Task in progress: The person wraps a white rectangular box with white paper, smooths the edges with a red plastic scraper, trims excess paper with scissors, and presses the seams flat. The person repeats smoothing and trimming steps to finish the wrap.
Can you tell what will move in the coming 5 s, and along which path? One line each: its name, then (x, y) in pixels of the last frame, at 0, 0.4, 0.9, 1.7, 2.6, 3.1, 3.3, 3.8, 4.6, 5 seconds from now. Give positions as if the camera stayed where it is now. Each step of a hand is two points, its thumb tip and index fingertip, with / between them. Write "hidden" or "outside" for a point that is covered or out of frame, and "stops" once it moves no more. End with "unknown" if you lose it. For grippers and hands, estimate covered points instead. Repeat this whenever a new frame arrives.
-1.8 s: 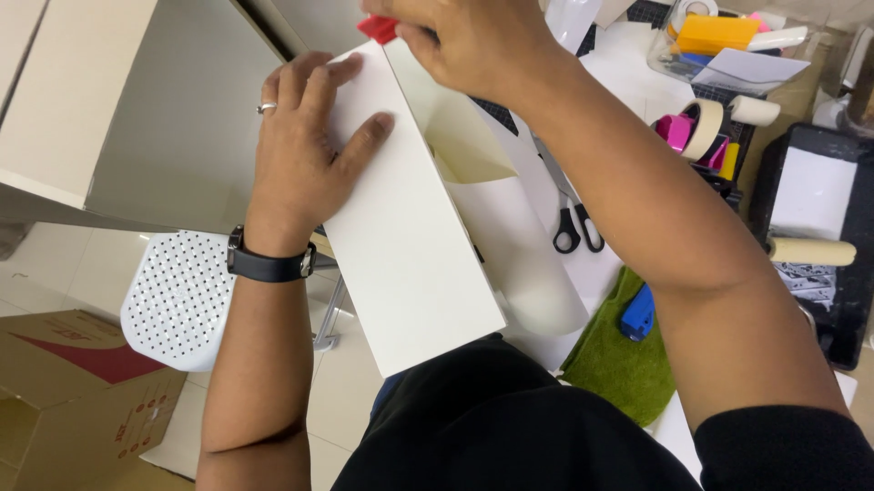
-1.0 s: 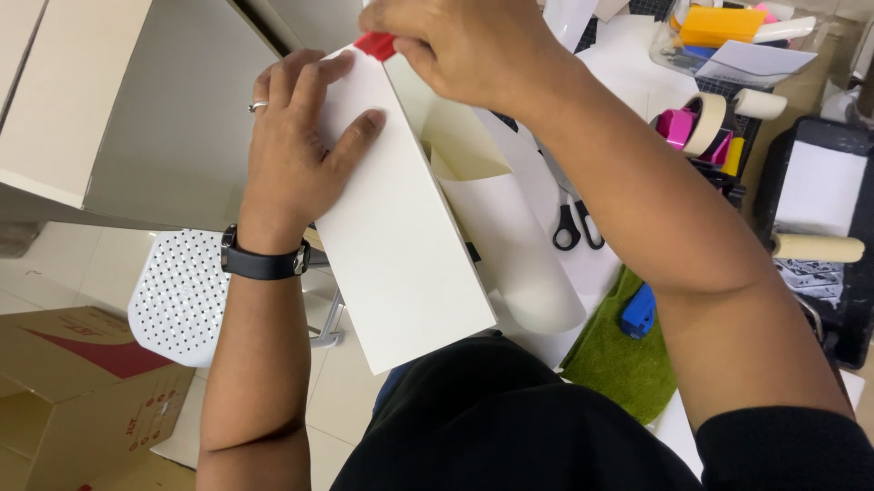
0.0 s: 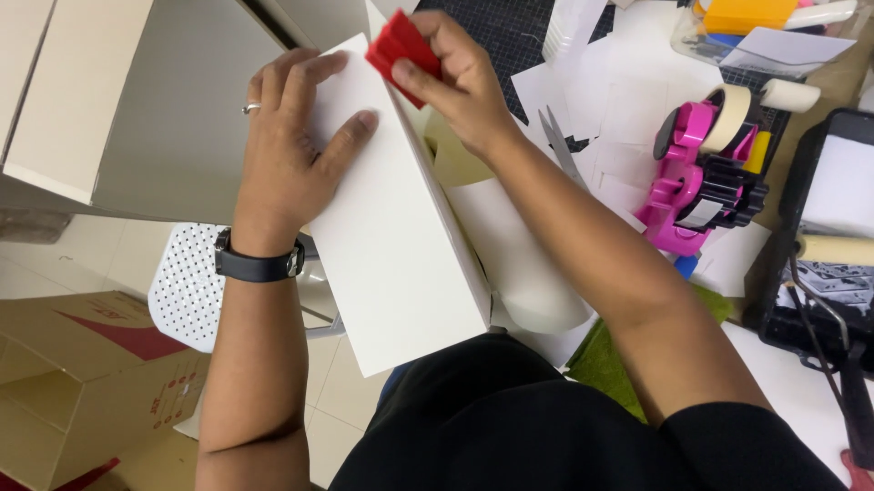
white rectangular box: (385, 211) (383, 215) (379, 215) (384, 215) (434, 247) (440, 264) (441, 264) (435, 265) (366, 211) (361, 217)
red plastic scraper: (404, 56) (405, 59) (396, 41) (458, 188) (611, 305) stops
thin dark-handled paintbrush: (817, 349) (817, 349) (817, 349) (817, 349) (817, 349) (817, 349) (833, 344) outside outside outside
left hand: (368, 119)/(344, 65) (364, 123)/(338, 69) (363, 122)/(337, 69) (364, 123)/(339, 77) (451, 242)/(469, 223) (441, 236)/(474, 225) (443, 235)/(476, 226) (443, 239)/(475, 232) (436, 260)/(463, 237) (432, 266)/(445, 244)
right hand: (396, 64)/(393, 38) (393, 77)/(393, 54) (384, 42)/(383, 22) (453, 213)/(447, 185) (642, 338)/(664, 321) (860, 397)/(843, 389) outside/(852, 385) outside outside outside

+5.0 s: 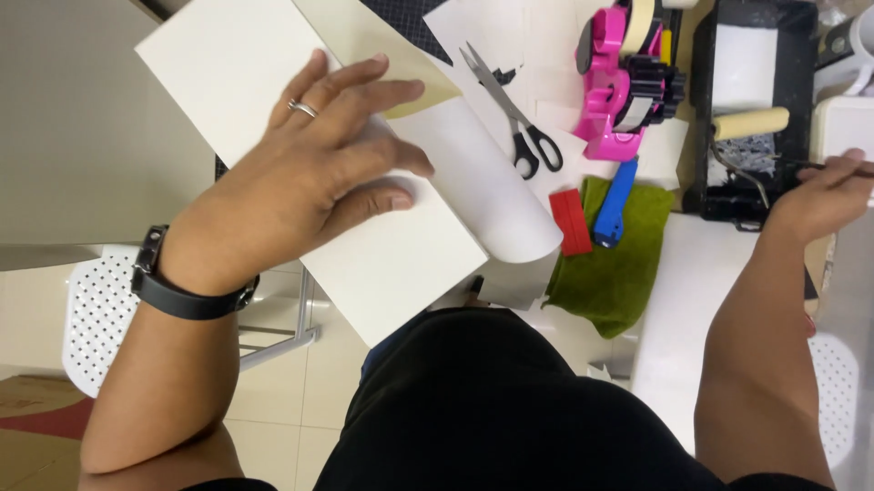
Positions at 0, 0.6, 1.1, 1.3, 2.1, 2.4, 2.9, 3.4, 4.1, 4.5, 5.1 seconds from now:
white rectangular box: (314, 157) (309, 160) (314, 155) (309, 163) (295, 169) (295, 167) (292, 169) (290, 169) (303, 158) (340, 117) (378, 168)
thin dark-handled paintbrush: (840, 169) (825, 172) (800, 110) (683, 109) (548, 67) (546, 64) (519, 62) (508, 50) (589, 50) (831, 150) (757, 202)
left hand: (411, 195)/(417, 170) (405, 201)/(429, 186) (405, 201)/(424, 158) (404, 209)/(398, 115) (397, 219)/(375, 79) (396, 217)/(373, 77) (396, 220)/(371, 76) (395, 220)/(366, 74) (398, 208)/(376, 62) (403, 199)/(400, 51) (396, 191)/(406, 69)
right hand: (854, 149)/(828, 162) (833, 148)/(809, 164) (839, 120)/(811, 103) (687, 88)/(649, 108) (501, 58)/(481, 97) (496, 56)/(481, 95) (479, 48)/(467, 84) (466, 40)/(454, 78) (514, 75)/(500, 111) (819, 121)/(794, 132) (836, 177)/(847, 151)

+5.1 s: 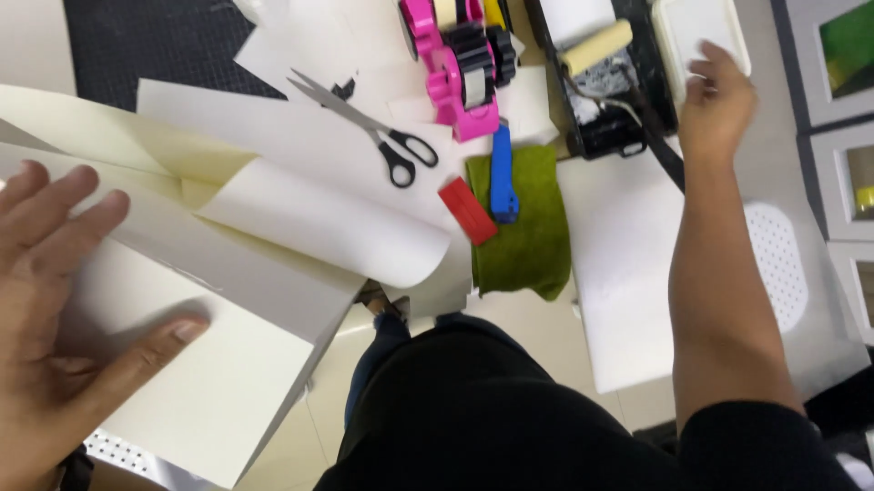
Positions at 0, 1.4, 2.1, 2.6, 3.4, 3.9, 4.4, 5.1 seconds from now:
white rectangular box: (137, 314) (34, 376) (35, 371) (40, 368) (40, 362) (35, 365) (42, 363) (48, 354)
red plastic scraper: (467, 210) (151, 265) (116, 266) (143, 269) (171, 274) (229, 309) (87, 243) (197, 223)
left hand: (184, 319)/(113, 196) (185, 364)/outside (183, 363)/outside (187, 358)/outside (189, 354)/outside (188, 358)/outside (185, 360)/outside (187, 356)/(2, 267)
right hand: (689, 74)/(688, 46) (149, 273)/(116, 212) (120, 277)/(68, 216) (156, 282)/(108, 227) (186, 296)/(138, 241) (234, 312)/(174, 275) (102, 262)/(39, 210) (213, 252)/(158, 190)

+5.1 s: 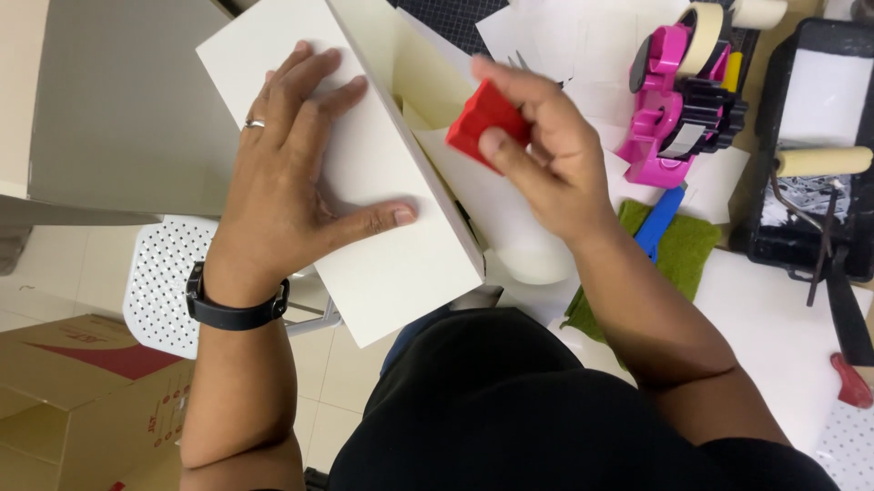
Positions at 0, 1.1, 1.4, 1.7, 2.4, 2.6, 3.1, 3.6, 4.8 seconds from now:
red plastic scraper: (486, 123) (462, 124) (460, 133) (466, 143) (475, 163) (477, 169) (489, 198) (497, 229) (515, 272)
right hand: (481, 150)/(479, 83) (449, 136)/(438, 80) (447, 143)/(433, 89) (450, 149)/(437, 104) (464, 172)/(448, 129) (465, 178)/(449, 136) (476, 203)/(462, 165) (489, 233)/(478, 199) (512, 264)/(510, 234)

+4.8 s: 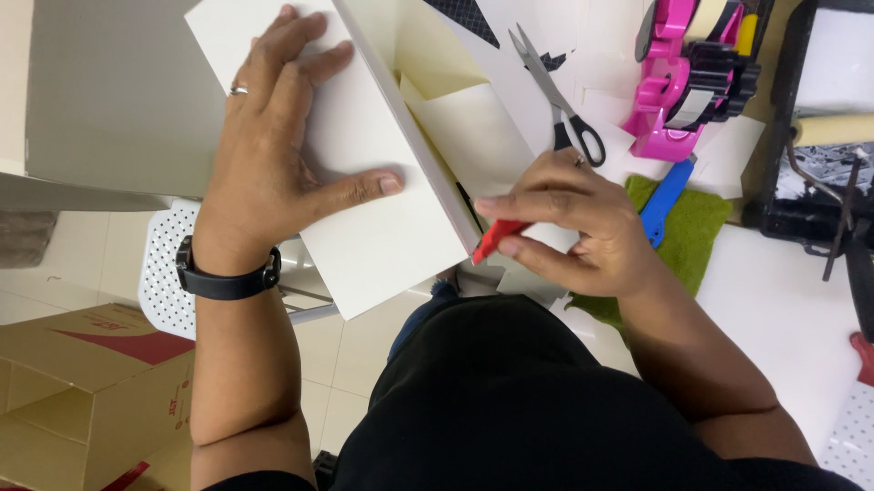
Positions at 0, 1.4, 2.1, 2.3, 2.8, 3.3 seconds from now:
white rectangular box: (333, 132) (324, 136) (342, 142) (344, 151) (281, 189) (131, 245)
red plastic scraper: (498, 236) (520, 270) (665, 258) (684, 278) (613, 292) (609, 291)
left hand: (399, 183)/(343, 50) (349, 119)/(335, 66) (265, 205)/(268, 145) (289, 171)/(307, 111) (254, 201)/(215, 138) (217, 332)/(109, 262)
right hand: (497, 229)/(491, 195) (520, 270)/(506, 225) (670, 261)/(673, 235) (683, 284)/(690, 258) (628, 295)/(609, 279) (598, 305)/(607, 272)

